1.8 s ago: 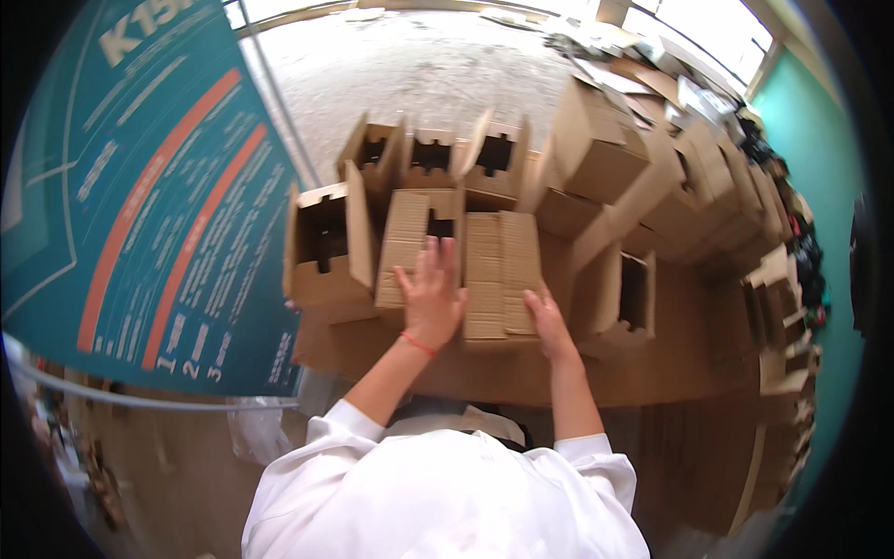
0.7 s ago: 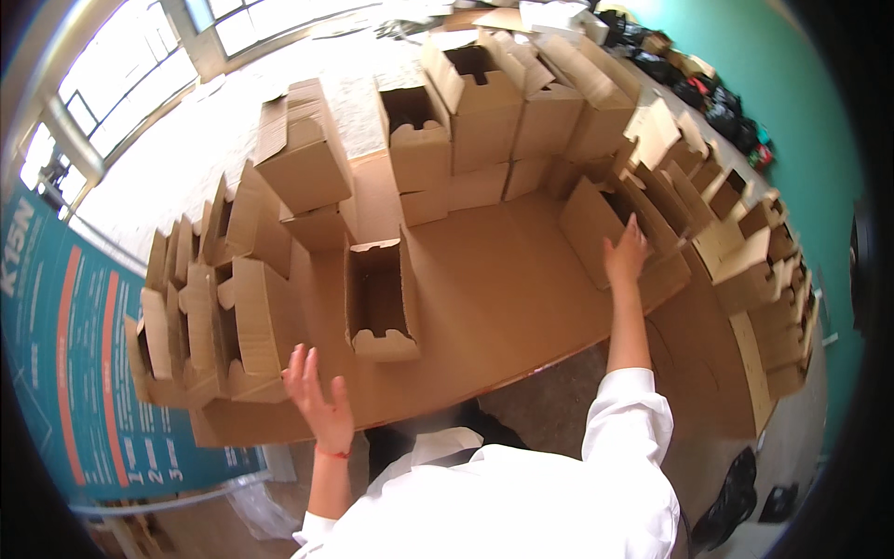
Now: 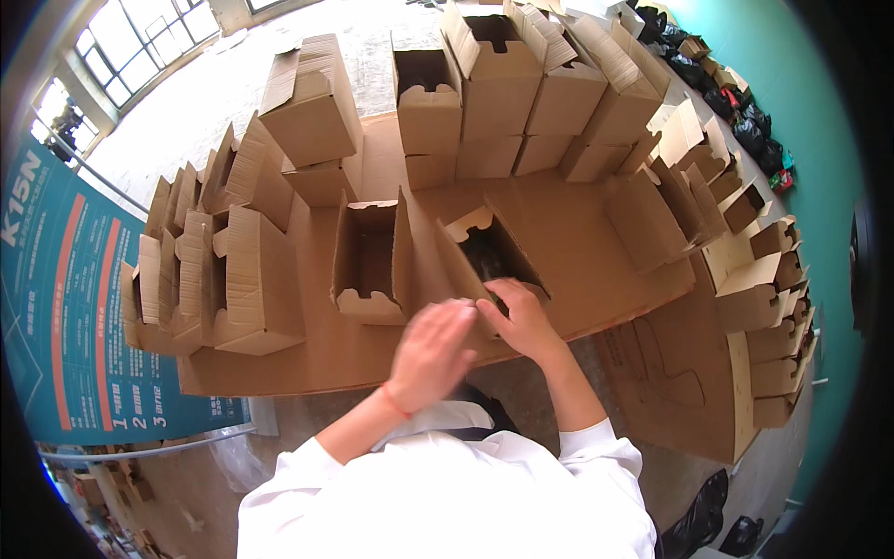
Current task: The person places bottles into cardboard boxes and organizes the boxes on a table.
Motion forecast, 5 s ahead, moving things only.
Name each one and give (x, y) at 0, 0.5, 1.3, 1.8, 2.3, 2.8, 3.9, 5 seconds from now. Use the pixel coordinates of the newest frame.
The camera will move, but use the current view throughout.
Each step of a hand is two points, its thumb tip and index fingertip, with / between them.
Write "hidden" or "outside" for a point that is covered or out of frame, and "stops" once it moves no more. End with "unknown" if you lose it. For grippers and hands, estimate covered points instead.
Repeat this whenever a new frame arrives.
small cardboard box: (373, 260) (373, 260) (373, 260) (379, 258) (378, 261) (384, 263) (367, 262) (305, 271)
small cardboard box: (489, 266) (490, 269) (462, 268) (434, 262) (434, 262) (434, 262) (434, 262) (459, 248)
clear bottle with green cap: hidden hidden (486, 269) (362, 279) (354, 268) hidden hidden hidden
left hand: (464, 348)/(464, 305) (514, 348)/(523, 312) (485, 345)/(486, 324) (354, 274)/(346, 255) (360, 292)/(344, 268) (366, 291)/(352, 268) (368, 303)/(345, 262) (337, 314)/(322, 276)
right hand: (493, 297)/(492, 291) (533, 308)/(531, 309) (511, 271)/(495, 279) (397, 275)/(390, 262) (339, 266)/(370, 232) (400, 296)/(399, 288) (375, 300)/(373, 264) (471, 280)/(487, 255)

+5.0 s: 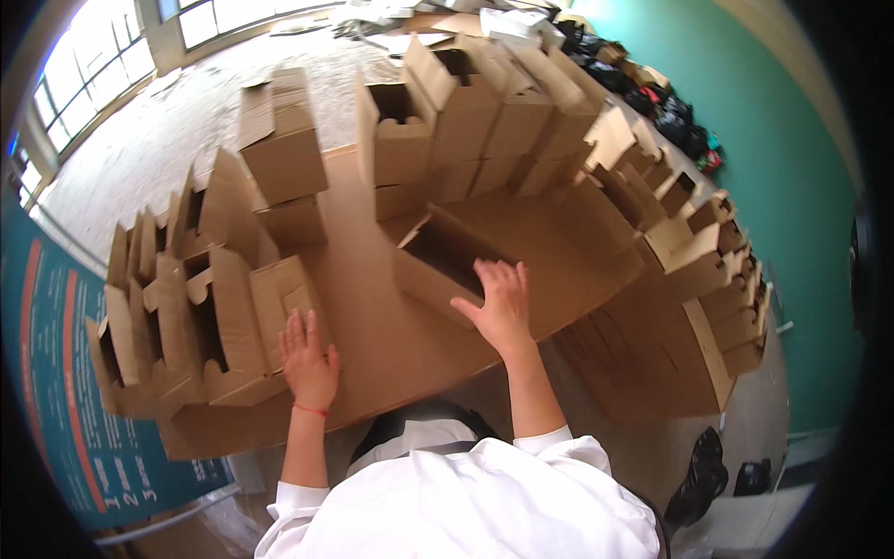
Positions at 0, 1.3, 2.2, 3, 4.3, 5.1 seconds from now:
small cardboard box: (450, 266) (434, 282) (434, 282) (434, 282) (430, 284) (370, 301)
small cardboard box: (612, 210) (563, 258) (524, 268) (526, 275) stops
clear bottle with green cap: hidden hidden hidden (572, 274) (387, 333) (387, 333)
left hand: (330, 349)/(311, 312) (466, 332)/(448, 305) (546, 322)/(542, 310) (457, 306)/(415, 272) (404, 330)/(383, 285) (368, 345)/(348, 301)
right hand: (461, 293)/(472, 269) (558, 275)/(563, 278) (522, 315)/(520, 308) (577, 271)/(558, 223) (461, 286)/(461, 250) (374, 269)/(359, 239)

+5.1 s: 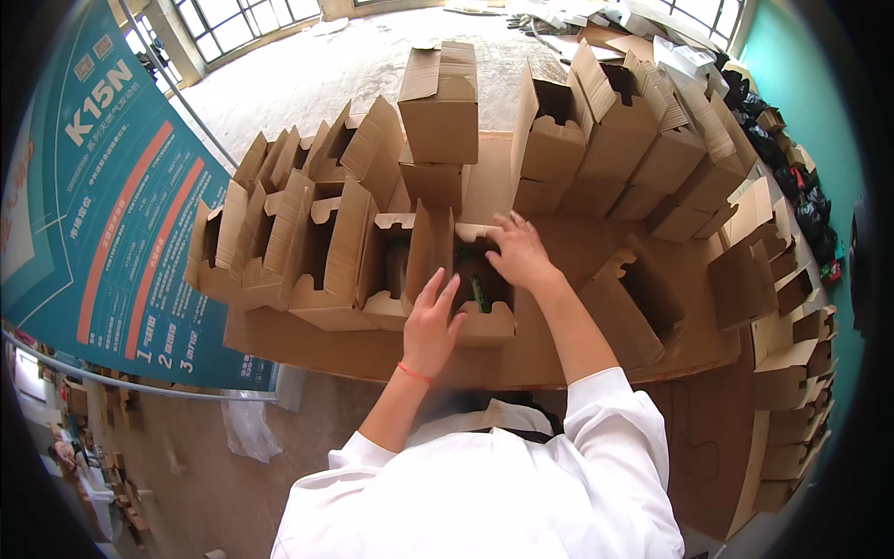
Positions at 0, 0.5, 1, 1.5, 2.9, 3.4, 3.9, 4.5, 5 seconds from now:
small cardboard box: (478, 279) (483, 278) (450, 266) (455, 265) (449, 271) stops
small cardboard box: (631, 307) (631, 307) (631, 307) (609, 284) (584, 283) stops
small cardboard box: (743, 285) (743, 285) (743, 285) (743, 285) (691, 309) (681, 301) (692, 305) (703, 266) (674, 262)
clear bottle with green cap: hidden hidden hidden hidden hidden hidden hidden (705, 295) (654, 298)
left hand: (460, 318)/(457, 271) (493, 343)/(490, 296) (468, 324)/(459, 277) (466, 323)/(457, 275) (688, 363)/(693, 348) (686, 360)/(682, 352) (692, 359)/(689, 351) (674, 351)/(683, 323) (573, 297)/(533, 263)
right hand: (492, 253)/(488, 220) (494, 316)/(508, 282) (482, 304)/(498, 273) (593, 314)/(599, 312) (667, 332)/(670, 327) (653, 322)/(658, 317) (663, 316)/(669, 315) (717, 277)/(697, 291) (683, 298)/(645, 278)

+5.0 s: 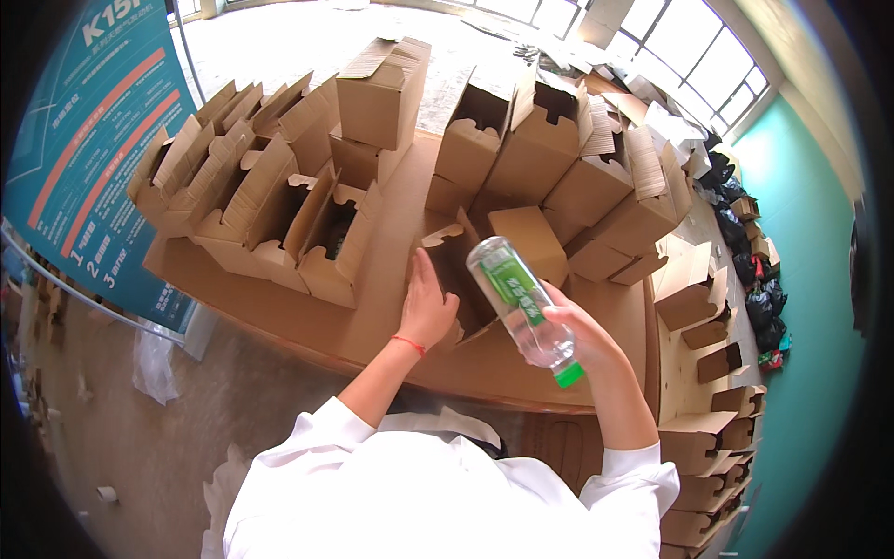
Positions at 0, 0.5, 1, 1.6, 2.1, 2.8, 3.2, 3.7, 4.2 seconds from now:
small cardboard box: (458, 279) (472, 286) (471, 282) (464, 289) (458, 285) (458, 287) (455, 291) (341, 219) (337, 203)
clear bottle with green cap: (522, 307) (484, 303) (467, 305) (446, 308) (453, 284) hidden hidden hidden hidden
left hand: (450, 294)/(416, 250) (446, 301)/(434, 279) (447, 294)/(434, 263) (427, 289)/(421, 257) (425, 288)/(421, 255) (460, 304)/(463, 270) (445, 301)/(425, 279) (323, 201)/(333, 193) (316, 190)/(322, 176)
right hand: (550, 311)/(519, 286) (454, 304)/(465, 258) (460, 309)/(468, 277) (441, 338)/(443, 317) (433, 343)/(441, 317) (472, 315)/(493, 289) (471, 316)/(469, 300) (356, 223)/(377, 210) (347, 208)/(379, 192)

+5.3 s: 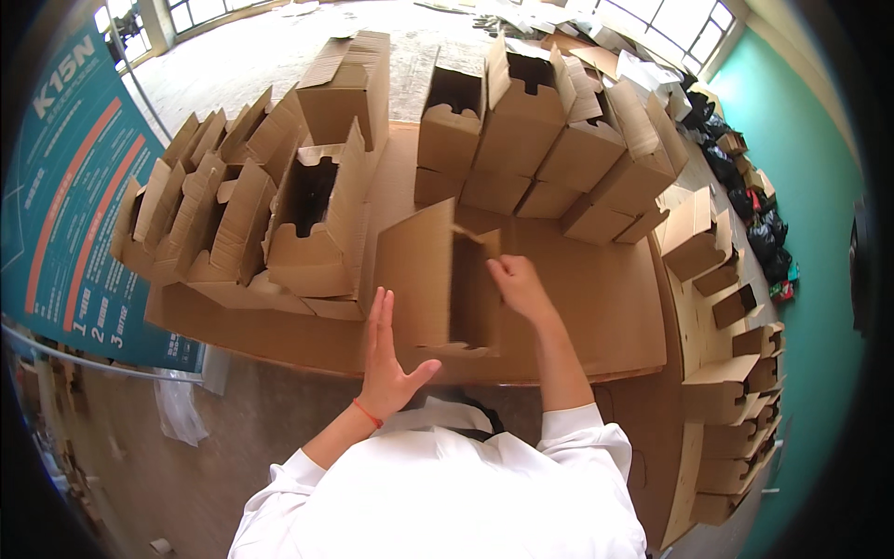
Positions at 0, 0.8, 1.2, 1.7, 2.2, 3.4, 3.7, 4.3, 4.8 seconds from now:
small cardboard box: (440, 279) (394, 282) stops
small cardboard box: (641, 224) (641, 224) (641, 224) (641, 224) (627, 223) (520, 305) stops
left hand: (435, 353)/(391, 292) (389, 327)/(373, 293) (388, 335)/(382, 301) (472, 357)/(468, 328) (482, 395)/(473, 372) (496, 331)/(474, 300) (502, 329)/(491, 299) (496, 330)/(492, 310) (498, 323)/(491, 313)
right hand: (488, 260)/(498, 281) (446, 164)/(449, 141) (534, 306)/(542, 294) (627, 251)/(641, 237) (635, 217)/(636, 216) (542, 337)/(530, 332) (542, 337)/(531, 332) (497, 332)/(484, 321) (509, 329)/(494, 320)

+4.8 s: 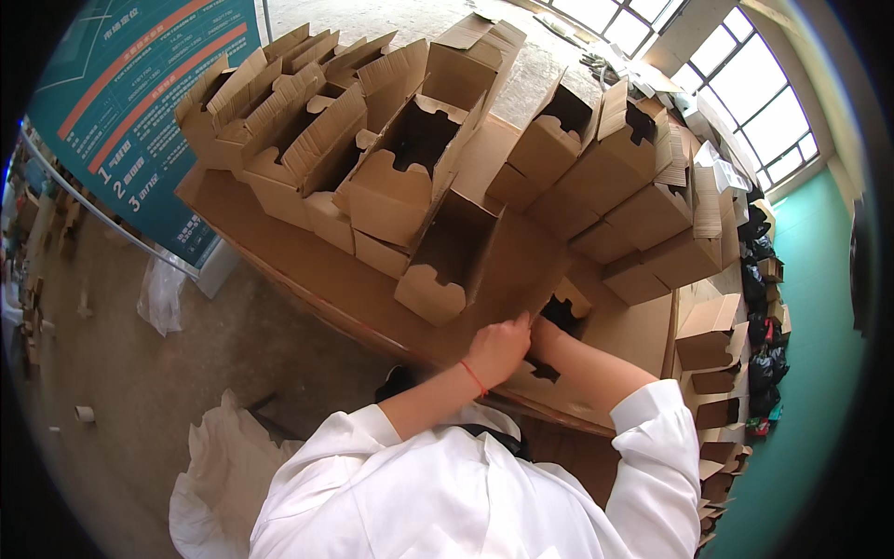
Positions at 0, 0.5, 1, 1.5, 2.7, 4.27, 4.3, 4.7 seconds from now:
small cardboard box: (556, 324) (556, 327) (532, 334) (532, 334) (532, 334) (544, 329) (544, 335) (594, 361)
clear bottle with green cap: hidden hidden (565, 306) (455, 250) (449, 253) (468, 264) stops
left hand: (525, 331)/(521, 320) (529, 334)/(527, 324) (492, 324)/(484, 296) (454, 306)/(446, 293) (437, 308)/(432, 298) (455, 293)/(449, 263) (455, 288)/(448, 257) (424, 255)/(408, 222)
right hand: (522, 345)/(512, 331) (525, 356)/(515, 341) (594, 336)/(587, 276) (464, 277)/(443, 236) (434, 299)/(429, 288) (544, 342)/(595, 312) (548, 346)/(600, 318) (625, 380)/(644, 364)

